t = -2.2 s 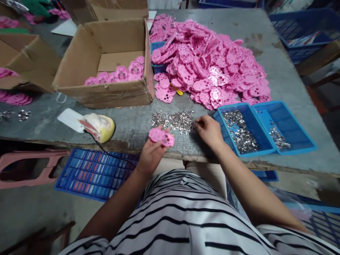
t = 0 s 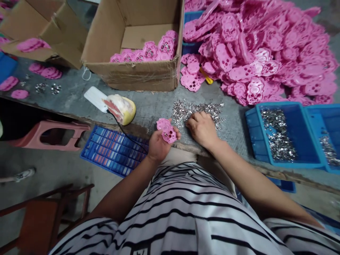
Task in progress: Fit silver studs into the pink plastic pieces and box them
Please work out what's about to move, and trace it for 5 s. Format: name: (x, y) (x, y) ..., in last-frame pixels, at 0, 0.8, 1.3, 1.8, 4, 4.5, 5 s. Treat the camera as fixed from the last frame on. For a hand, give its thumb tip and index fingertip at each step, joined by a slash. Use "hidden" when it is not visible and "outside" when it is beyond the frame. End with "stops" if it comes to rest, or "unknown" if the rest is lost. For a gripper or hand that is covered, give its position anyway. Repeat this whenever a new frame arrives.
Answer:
pink plastic piece: (166, 131) (165, 130) (164, 131) (165, 130) outside (235, 139) (244, 146)
left hand: (164, 128)/(171, 118) (162, 128)/(170, 116) (162, 128)/(170, 119) (161, 128)/(170, 119) outside (257, 145)/(242, 132) (279, 156)/(250, 138)
right hand: (187, 122)/(187, 125) (186, 122)/(185, 125) (177, 109)/(177, 112) (172, 109)/(173, 110) unknown

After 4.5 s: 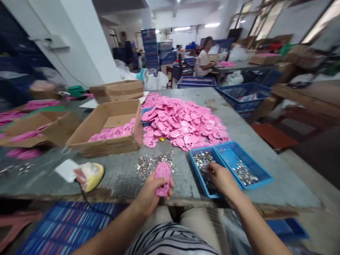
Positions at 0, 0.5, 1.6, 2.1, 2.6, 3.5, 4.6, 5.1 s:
pink plastic piece: (163, 178) (175, 182) (167, 180) (171, 183) (172, 184) (174, 184) (174, 181) (170, 183)
left hand: (170, 178)/(170, 172) (189, 183)/(182, 175) (179, 186)/(171, 175) (165, 177)/(172, 176) (169, 176)/(173, 177) (172, 176)/(178, 178) (171, 176)/(175, 174) (176, 188)/(174, 178)
right hand: (208, 169)/(206, 172) (183, 183)/(186, 185) (178, 183)/(182, 187) (170, 185)/(176, 191) (171, 186)/(178, 191) (189, 172)/(191, 171) (179, 186)/(183, 186) (175, 185)/(183, 185)

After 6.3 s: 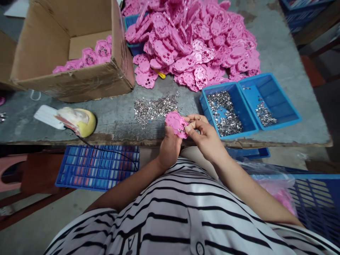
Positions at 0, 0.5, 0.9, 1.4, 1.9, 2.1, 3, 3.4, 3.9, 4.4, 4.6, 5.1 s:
pink plastic piece: (176, 125) (179, 125) (180, 125) (182, 125) (184, 125) (184, 125) (182, 119) (178, 121) (183, 123) (185, 130) (186, 131) (188, 132)
blue bin with many silver studs: (228, 110) (228, 110) (228, 110) (228, 110) (216, 112) (212, 113) (210, 111) stops
blue bin with few silver studs: (268, 101) (268, 101) (268, 101) (268, 101) (260, 105) (254, 109) (251, 111) stops
left hand: (166, 115)/(180, 108) (166, 119)/(182, 111) (171, 119)/(185, 114) (170, 118)/(184, 110) (174, 118)/(186, 111) (174, 118)/(186, 112) (195, 125)/(187, 119) (193, 127)/(184, 121) (191, 132)/(184, 122) (186, 131)/(187, 116) (188, 132)/(188, 116) (191, 132)/(190, 118)
right hand: (184, 126)/(187, 133) (185, 128)/(188, 134) (188, 127)/(192, 134) (222, 106)/(221, 101) (242, 113)/(236, 114) (235, 111)/(231, 112) (201, 125)/(193, 124) (197, 128)/(188, 128) (191, 126)/(195, 131) (192, 128)/(193, 133) (191, 130)/(193, 136) (192, 130)/(194, 136)

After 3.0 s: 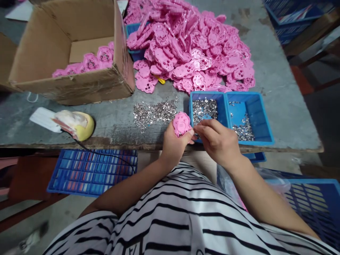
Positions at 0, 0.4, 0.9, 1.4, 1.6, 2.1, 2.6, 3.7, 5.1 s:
pink plastic piece: (182, 124) (178, 126) (182, 128) (185, 134) (186, 135) (187, 136) (187, 136) (145, 109) (114, 45)
left hand: (194, 130)/(187, 124) (192, 132)/(184, 126) (191, 137)/(184, 127) (186, 136)/(186, 121) (187, 137)/(188, 121) (190, 137)/(189, 123) (190, 139)/(190, 127) (145, 113)/(141, 101) (115, 37)/(111, 38)
right hand: (200, 130)/(192, 130) (196, 134)/(187, 133) (191, 131)/(195, 136) (192, 133)/(192, 138) (190, 136)/(192, 141) (191, 135)/(193, 141) (190, 135)/(192, 140) (171, 144)/(168, 144) (170, 144)/(168, 148)

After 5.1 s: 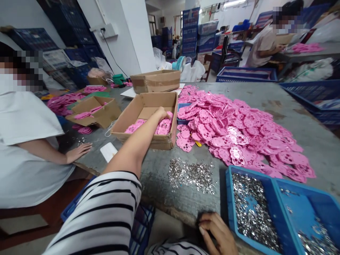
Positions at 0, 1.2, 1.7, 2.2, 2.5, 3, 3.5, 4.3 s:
pink plastic piece: (184, 144) (183, 140) (197, 165) (198, 208) (188, 200) (188, 201) (198, 194) (200, 197)
left hand: (171, 113)/(168, 113) (188, 148)/(191, 145) (194, 173)/(195, 174) (201, 204)/(200, 195) (196, 198)/(194, 196) (196, 201)/(192, 197) (211, 210)/(202, 197) (204, 196)/(207, 189)
right hand: (203, 225)/(200, 230) (203, 223)/(201, 229) (226, 210)/(225, 198) (202, 210)/(203, 215) (225, 184)/(225, 180) (218, 185)/(217, 188) (206, 207)/(211, 207) (212, 206)/(216, 210)

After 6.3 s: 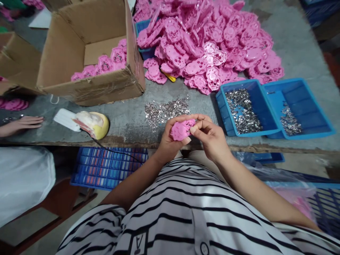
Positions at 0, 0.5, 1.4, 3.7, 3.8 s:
left hand: (192, 141)/(184, 122) (192, 133)/(186, 114) (185, 134)/(186, 121) (194, 132)/(184, 123) (191, 123)/(186, 123)
right hand: (188, 129)/(193, 134) (191, 127)/(195, 127) (234, 115)/(232, 116) (193, 132)/(194, 136) (194, 131)/(195, 136)

